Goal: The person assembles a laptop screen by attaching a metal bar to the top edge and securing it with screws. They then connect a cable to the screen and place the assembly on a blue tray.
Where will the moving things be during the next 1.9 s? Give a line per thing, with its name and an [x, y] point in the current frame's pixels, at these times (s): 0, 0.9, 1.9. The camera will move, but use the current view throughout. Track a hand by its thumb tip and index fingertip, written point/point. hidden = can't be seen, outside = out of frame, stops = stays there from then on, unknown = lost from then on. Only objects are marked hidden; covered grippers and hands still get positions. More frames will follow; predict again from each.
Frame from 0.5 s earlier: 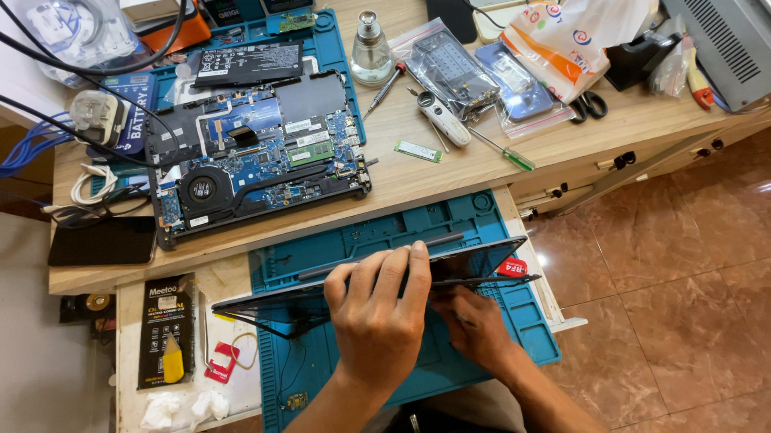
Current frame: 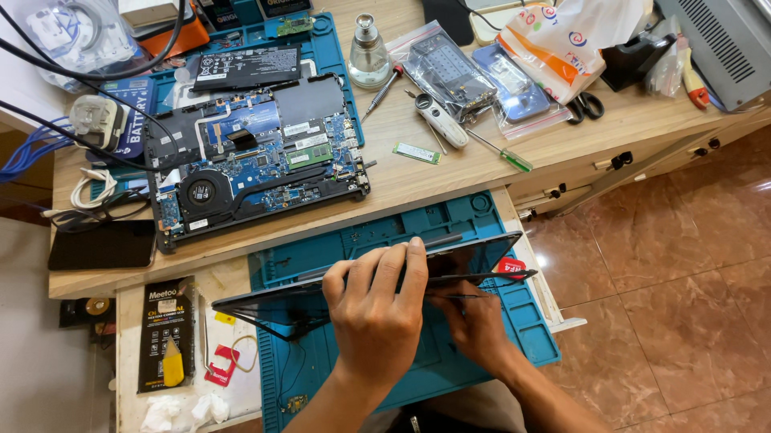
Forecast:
right hand: [437, 296]/[434, 290] [429, 303]/[425, 304] [431, 300]/[428, 297]

